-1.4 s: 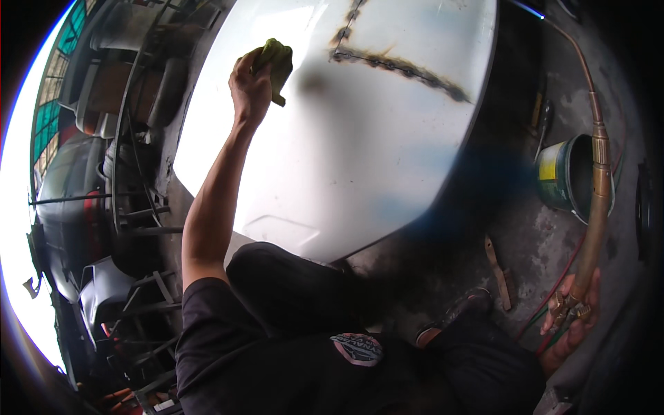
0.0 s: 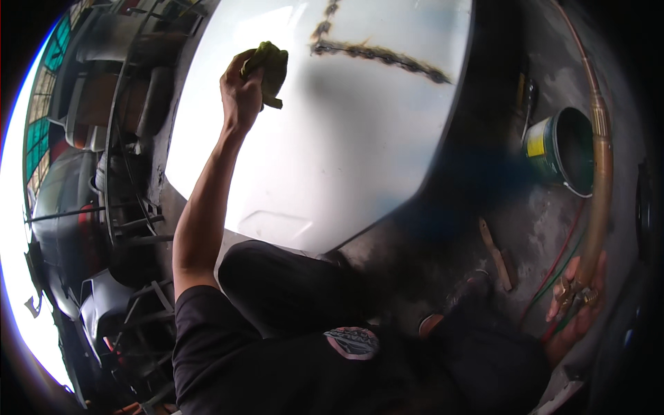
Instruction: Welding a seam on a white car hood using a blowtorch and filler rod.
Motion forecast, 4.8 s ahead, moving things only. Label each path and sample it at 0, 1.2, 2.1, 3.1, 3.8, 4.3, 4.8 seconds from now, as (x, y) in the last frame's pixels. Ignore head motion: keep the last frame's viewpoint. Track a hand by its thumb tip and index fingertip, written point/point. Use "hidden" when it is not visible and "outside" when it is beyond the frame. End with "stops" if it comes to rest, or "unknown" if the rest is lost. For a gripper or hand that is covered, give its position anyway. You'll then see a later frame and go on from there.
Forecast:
green rag: (270, 72) (329, 102) (301, 125) (433, 116) (255, 109) (246, 120) (247, 118)
brass blowtorch with hoses: (602, 156) (601, 146) (520, 140) (598, 167) (395, 59) (365, 72) (362, 71)
left hand: (257, 65)/(256, 50) (320, 110)/(328, 91) (304, 116)/(311, 95) (479, 140)/(481, 133) (318, 125)/(320, 92) (297, 135)/(311, 112) (298, 134)/(312, 110)
right hand: (584, 309)/(597, 241) (599, 306)/(612, 214) (562, 224)/(546, 135) (623, 228)/(599, 153) (518, 164)/(478, 100) (432, 117)/(420, 90) (428, 114)/(417, 88)

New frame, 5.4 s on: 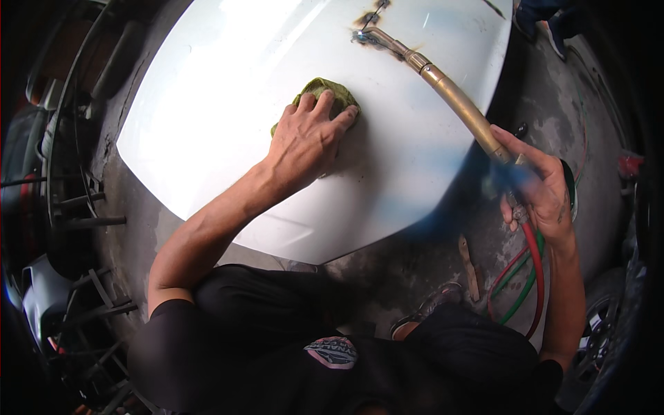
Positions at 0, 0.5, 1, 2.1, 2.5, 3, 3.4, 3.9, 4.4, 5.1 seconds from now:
green rag: (324, 96) (324, 95) (323, 96) (401, 72) (471, 118) (467, 101) (226, 30) (470, 108) (335, 16) (299, 34)
brass blowtorch with hoses: (455, 99) (456, 99) (456, 99) (600, 161) (589, 153) (596, 152) (598, 180) (589, 176) (582, 173) (582, 193)
left hand: (327, 128)/(350, 108) (328, 127)/(349, 108) (326, 128)/(349, 108) (348, 105)/(367, 81) (423, 155)/(456, 148) (416, 99)/(433, 93) (205, 31)/(218, 17) (367, 104)/(389, 92) (311, 29)/(323, 25) (267, 27)/(273, 8)
right hand: (517, 170)/(493, 133) (516, 171)/(493, 134) (517, 171)/(493, 134) (599, 274)/(601, 220) (595, 264)/(594, 209) (594, 265)/(589, 219) (588, 286)/(585, 242) (581, 293)/(578, 253) (577, 284)/(573, 246) (573, 285)/(568, 249)

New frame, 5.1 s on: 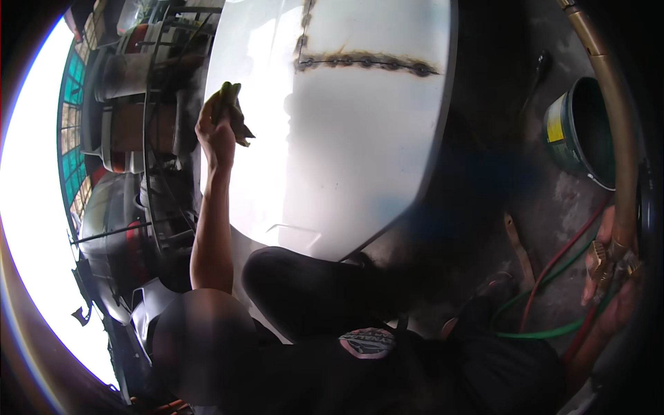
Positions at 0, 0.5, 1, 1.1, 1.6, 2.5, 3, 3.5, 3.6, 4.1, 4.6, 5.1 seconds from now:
green rag: (231, 111) (318, 120) (312, 52) (238, 79) (210, 118) (283, 126) (361, 87) (380, 66) (314, 52) (234, 98) (257, 131) (262, 91)
brass blowtorch with hoses: (618, 114) (623, 125) (611, 111) (606, 105) (589, 121) (608, 143) (594, 129) (591, 113) (593, 114) (602, 135) (613, 148) (619, 140)
left hand: (225, 106)/(222, 90) (310, 127)/(313, 110) (312, 66)/(327, 56) (239, 85)/(250, 79) (205, 121)/(208, 105) (274, 130)/(277, 105) (357, 111)/(368, 89) (332, 79)/(344, 64) (322, 68)/(326, 56) (229, 103)/(235, 87) (249, 129)/(244, 113) (252, 90)/(252, 77)

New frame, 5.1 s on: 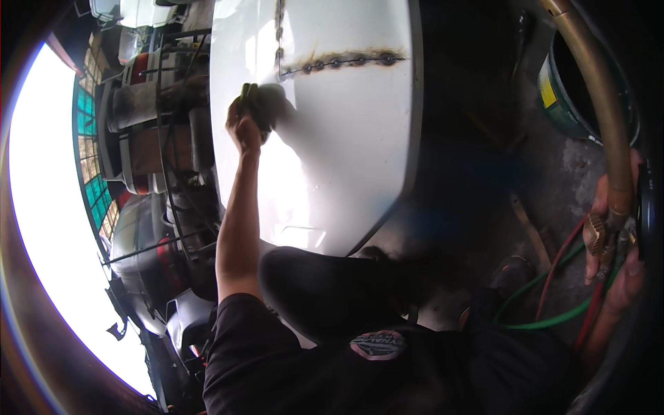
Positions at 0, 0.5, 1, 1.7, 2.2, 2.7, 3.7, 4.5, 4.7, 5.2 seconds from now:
green rag: (256, 106) (270, 70) (479, 167) (462, 138) hidden hidden (594, 55) (434, 32) (430, 56) (434, 108)
brass blowtorch with hoses: (602, 81) (584, 62) (600, 60) hidden hidden hidden hidden hidden hidden hidden
left hand: (246, 107)/(245, 95) (259, 76)/(268, 65) (454, 168)/(478, 151) (461, 137)/(449, 121) (604, 136)/(600, 117) (588, 119)/(588, 111) (604, 69)/(583, 46) (447, 56)/(426, 17) (430, 84)/(433, 53) (436, 95)/(444, 71)

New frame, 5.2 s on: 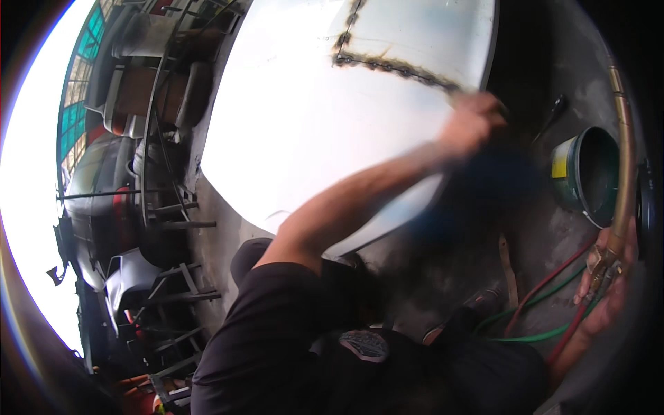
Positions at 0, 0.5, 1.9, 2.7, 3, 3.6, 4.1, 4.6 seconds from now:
green rag: (491, 151) (475, 199) (477, 179) (360, 5) (502, 84) (325, 61) (498, 64) hidden
left hand: (483, 138)/(499, 122) (450, 228)/(481, 212) (459, 196)/(485, 164) (386, 19)/(379, 1) (519, 118)/(535, 111) (339, 81)/(333, 60) (481, 96)/(505, 87) outside
right hand: (620, 278)/(625, 220) (619, 314)/(632, 250) unknown

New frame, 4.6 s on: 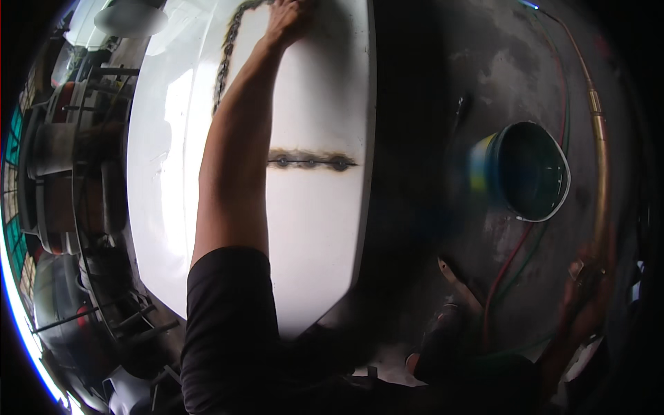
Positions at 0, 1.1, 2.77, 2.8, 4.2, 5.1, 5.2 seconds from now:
left hand: (304, 14)/outside outside unknown

